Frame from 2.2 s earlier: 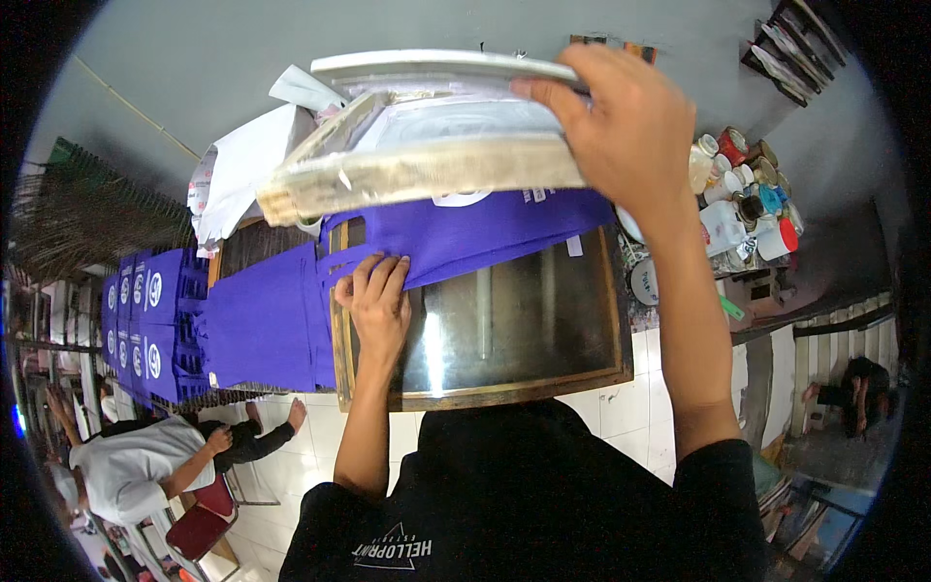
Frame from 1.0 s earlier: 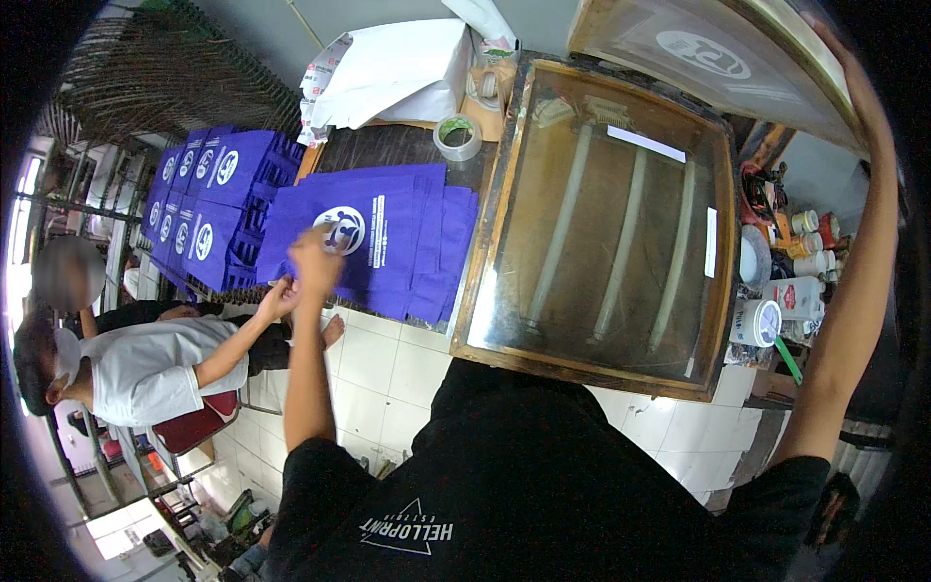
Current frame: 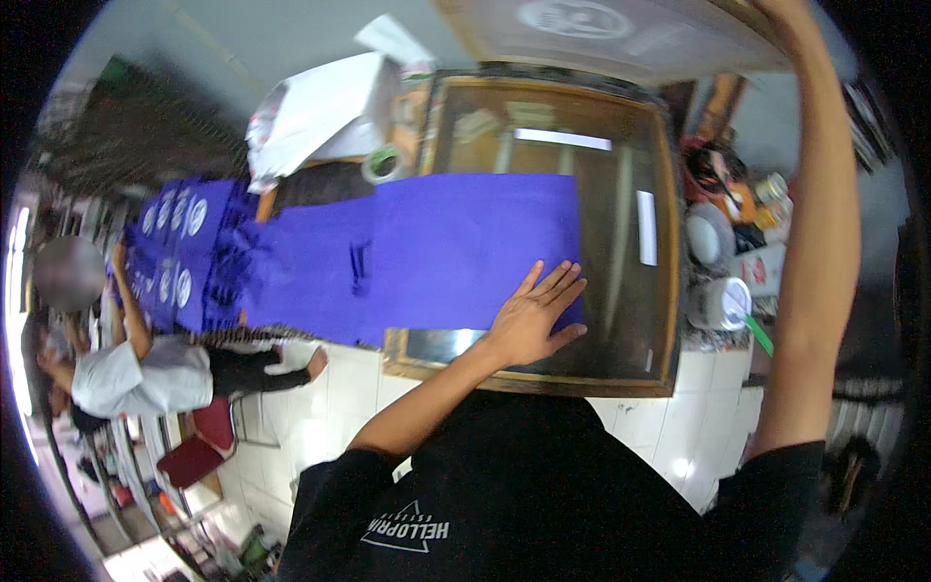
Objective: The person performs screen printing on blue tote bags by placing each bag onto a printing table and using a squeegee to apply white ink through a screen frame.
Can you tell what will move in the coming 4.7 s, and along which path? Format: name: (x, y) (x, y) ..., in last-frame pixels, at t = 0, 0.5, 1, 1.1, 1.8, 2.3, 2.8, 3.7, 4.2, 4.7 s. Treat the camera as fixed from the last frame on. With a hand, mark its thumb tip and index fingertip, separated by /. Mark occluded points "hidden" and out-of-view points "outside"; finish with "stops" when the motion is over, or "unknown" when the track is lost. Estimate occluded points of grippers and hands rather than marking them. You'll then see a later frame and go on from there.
wooden screen printing frame: hidden (597, 22) (608, 24) (606, 24) (602, 163) (572, 199) (569, 197) (568, 196) (568, 196) (579, 192)
squeegee: hidden hidden hidden hidden (599, 83) (550, 274) (556, 127) (555, 156) (545, 277) (553, 273)
blue tote bag: (477, 250) (526, 235) (533, 218) (532, 219) (437, 201) stops
left hand: (582, 328)/(582, 280) (614, 229)/(598, 177) (636, 217)/(611, 163) (636, 216)/(611, 164) (565, 209)/(571, 189) (536, 316)/(536, 334) (525, 324)/(531, 331) (525, 153)/(516, 141) (510, 263)/(508, 252) (482, 309)/(434, 246)

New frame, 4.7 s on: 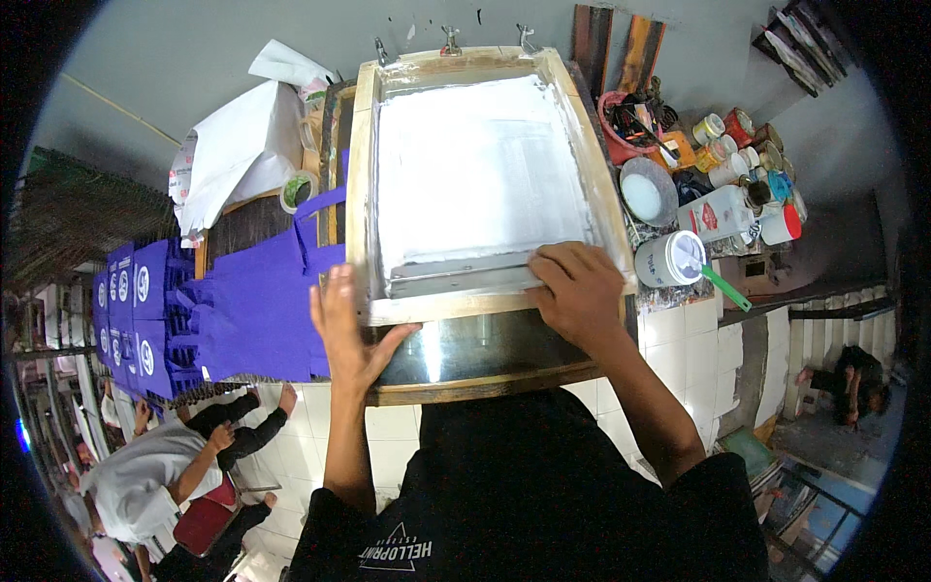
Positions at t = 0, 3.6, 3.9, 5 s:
wooden screen printing frame: (483, 182) hidden outside (484, 183)
blue tote bag: (262, 317) (456, 214) (453, 212) (332, 209)
left hand: (413, 325)/(342, 277) (559, 185)/(536, 142) (554, 184)/(528, 141) (461, 323)/(465, 333)

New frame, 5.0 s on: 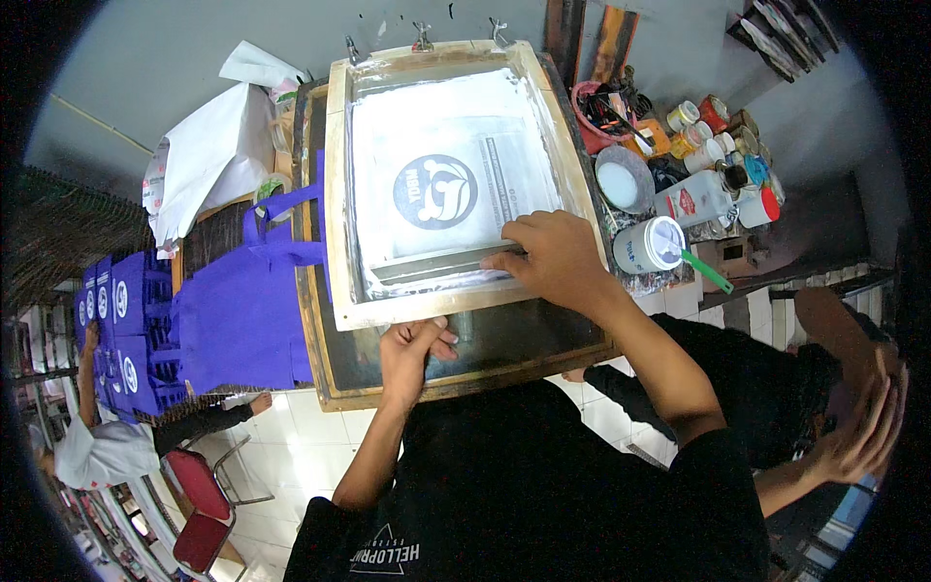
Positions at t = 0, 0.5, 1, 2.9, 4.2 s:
wooden screen printing frame: (458, 178) (451, 177) (449, 174) (438, 90) hidden
squeegee: (451, 265) (431, 102) (424, 108) outside hidden
blue tote bag: (313, 218) (313, 218) (313, 218) (451, 197) (211, 327)
left hand: (440, 320)/(445, 330) (425, 329)/(442, 324) (389, 140)/(383, 117) (391, 280)/(377, 254) (206, 322)/(186, 310)
right hand: (488, 262)/(515, 243) (447, 112)/(466, 82) (439, 119)/(471, 100) (522, 26)/(558, 17) unknown

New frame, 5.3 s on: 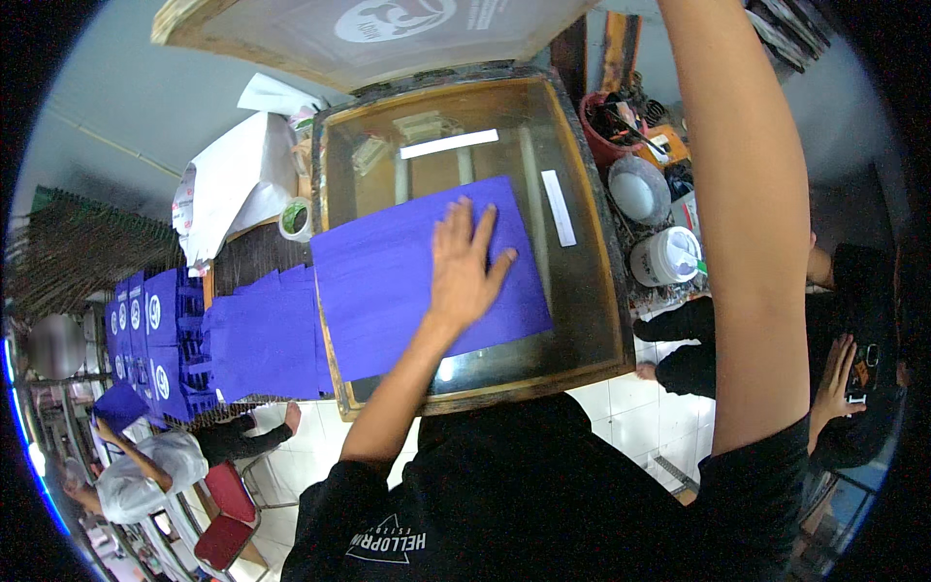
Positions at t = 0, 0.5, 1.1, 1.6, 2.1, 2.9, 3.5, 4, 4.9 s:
wooden screen printing frame: (407, 26) (413, 28) (421, 31) (422, 31) (423, 27) (424, 21) (420, 21) (422, 18) (429, 18)
blue tote bag: (429, 276) (444, 242) (392, 266) (369, 277) (393, 266) (401, 254) (417, 241) (420, 251) (401, 255)
left hand: (517, 258)/(498, 215) (477, 208)/(439, 171) (307, 288)/(290, 280) (279, 300)/(274, 311) (305, 273)/(306, 257) (334, 256)/(351, 252) (371, 244)/(367, 227) (435, 263)/(431, 246) (304, 291)/(319, 289)

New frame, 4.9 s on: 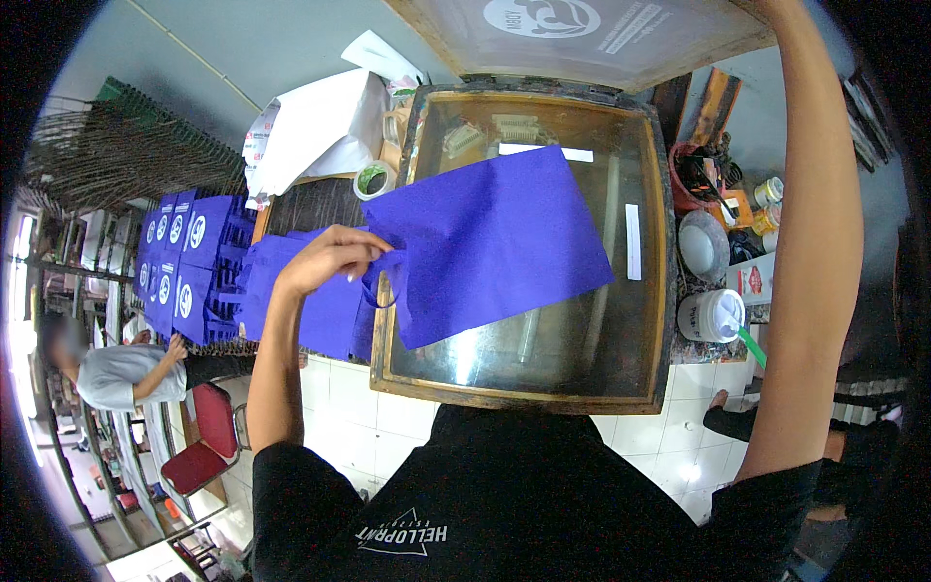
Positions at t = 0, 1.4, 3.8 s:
blue tote bag: (492, 243) (506, 251) (447, 254)
left hand: (375, 252)/(387, 254) (434, 257)/(434, 235) (504, 227)/(488, 183)

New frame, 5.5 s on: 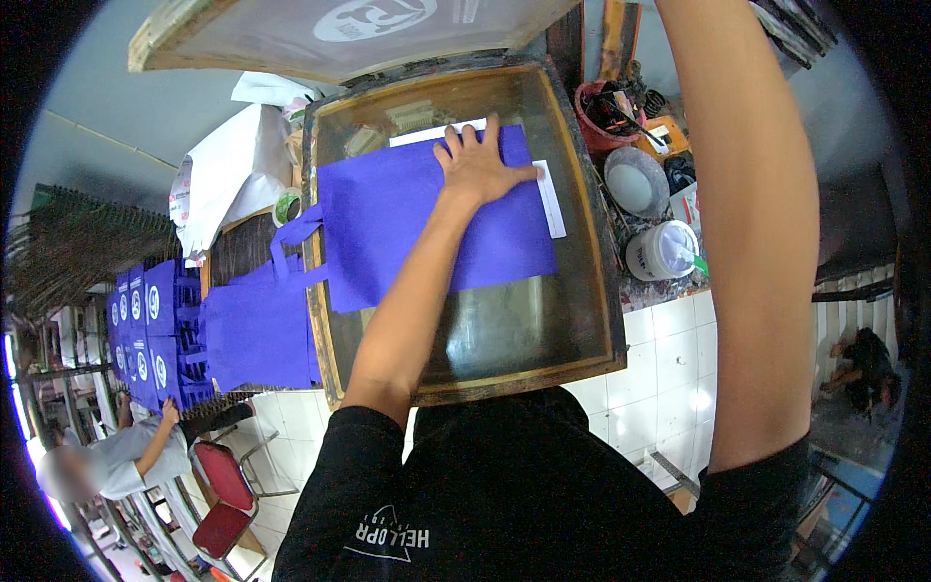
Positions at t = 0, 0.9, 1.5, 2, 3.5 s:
wooden screen printing frame: hidden (449, 197) (453, 195) (453, 193) (374, 149)
squeegee: hidden (441, 260) (422, 108) (425, 154) (363, 66)
blue tote bag: (436, 218) (326, 239) (326, 239) (326, 239) (425, 200)
left hand: (537, 169)/(487, 117) (437, 329)/(445, 339) (423, 339)/(449, 335) (391, 162)/(383, 151) (368, 262)/(363, 242)

